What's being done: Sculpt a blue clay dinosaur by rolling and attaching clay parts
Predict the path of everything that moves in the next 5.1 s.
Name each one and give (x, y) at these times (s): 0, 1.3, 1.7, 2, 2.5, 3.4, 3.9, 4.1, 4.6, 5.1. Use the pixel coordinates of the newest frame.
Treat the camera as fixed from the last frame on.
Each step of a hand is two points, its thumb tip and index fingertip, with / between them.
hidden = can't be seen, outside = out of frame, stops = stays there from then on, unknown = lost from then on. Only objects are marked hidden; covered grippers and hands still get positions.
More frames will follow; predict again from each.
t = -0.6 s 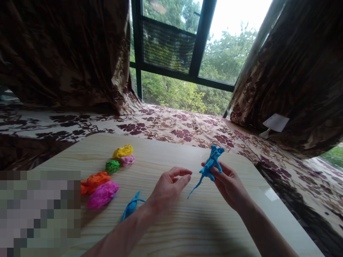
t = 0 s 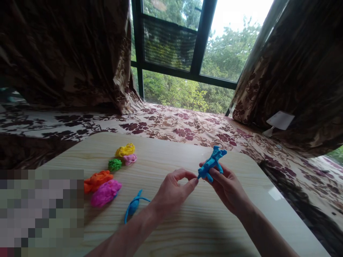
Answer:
blue clay dinosaur: (211, 163) (213, 160) (235, 147) (240, 152) (235, 157) stops
left hand: (198, 180)/(199, 181) (199, 188)/(196, 175) (194, 182)/(193, 167) (189, 178)/(191, 169) (188, 180)/(193, 171) (189, 181)/(192, 172) (190, 180)/(191, 171) (189, 179)/(192, 174) (97, 176)/(102, 174) (84, 171)/(95, 167)
right hand: (212, 169)/(207, 165) (216, 165)/(212, 161) (235, 153)/(236, 145) (246, 153)/(243, 148) (241, 158)/(238, 153) (262, 177)/(258, 174) (263, 183)/(255, 179) (254, 196)/(244, 191) (227, 232)/(215, 229) (142, 231)/(121, 234)

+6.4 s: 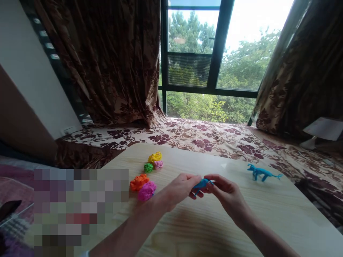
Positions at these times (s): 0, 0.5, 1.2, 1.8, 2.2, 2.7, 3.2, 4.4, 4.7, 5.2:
blue clay dinosaur: (260, 172) (260, 172) (260, 172) (260, 172) (260, 172) (260, 172) (260, 172) (237, 170) (223, 174) (221, 174)
small blue clay piece: (202, 184) (212, 188) (208, 185) (210, 190) (208, 190) (208, 189) (213, 193) (201, 180) (200, 178) (205, 182)
left hand: (202, 176)/(209, 188) (212, 183)/(215, 183) (205, 179)/(207, 179) (209, 181)/(214, 182) (210, 180)/(214, 183) (207, 175)/(214, 184) (212, 181)/(220, 190) (200, 172)/(203, 177) (199, 172)/(202, 174) (202, 176)/(205, 177)
right hand: (209, 183)/(205, 179) (213, 188)/(210, 184) (217, 186)/(213, 180) (213, 191)/(213, 182) (213, 192)/(210, 185) (213, 192)/(209, 180) (213, 194)/(209, 191) (237, 167)/(232, 167) (220, 170)/(221, 172) (228, 168)/(224, 166)

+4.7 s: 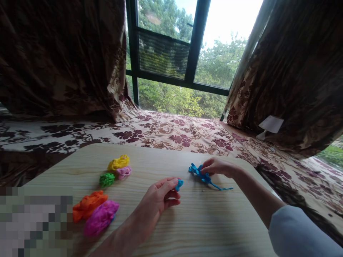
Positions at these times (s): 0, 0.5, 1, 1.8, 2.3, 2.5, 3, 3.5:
small blue clay piece: (178, 184) (184, 187) (192, 197) (196, 204) (195, 204) (193, 203) (192, 198) (184, 193)
left hand: (177, 181)/(181, 181) (181, 185)/(185, 185) (190, 192)/(196, 193) (192, 196)/(196, 199) (194, 200)/(195, 203) (192, 197)/(195, 201) (191, 194)/(201, 200) (189, 192)/(194, 194)
right hand: (201, 173)/(201, 173) (211, 173)/(206, 169) (197, 206)/(189, 196) (198, 207)/(194, 204) (198, 209)/(195, 209) (196, 212)/(192, 198) (198, 206)/(193, 198) (202, 202)/(196, 189)

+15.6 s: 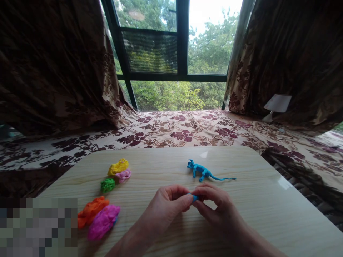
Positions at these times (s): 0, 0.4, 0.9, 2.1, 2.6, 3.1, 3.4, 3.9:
left hand: (194, 197)/(195, 199) (192, 192)/(194, 206) (193, 198)/(196, 200) (168, 183)/(170, 170) (168, 183)/(170, 170) (169, 183)/(171, 171) stops
right hand: (196, 203)/(192, 202) (197, 204)/(193, 199) (196, 205)/(192, 201) (181, 251)/(172, 219) unknown

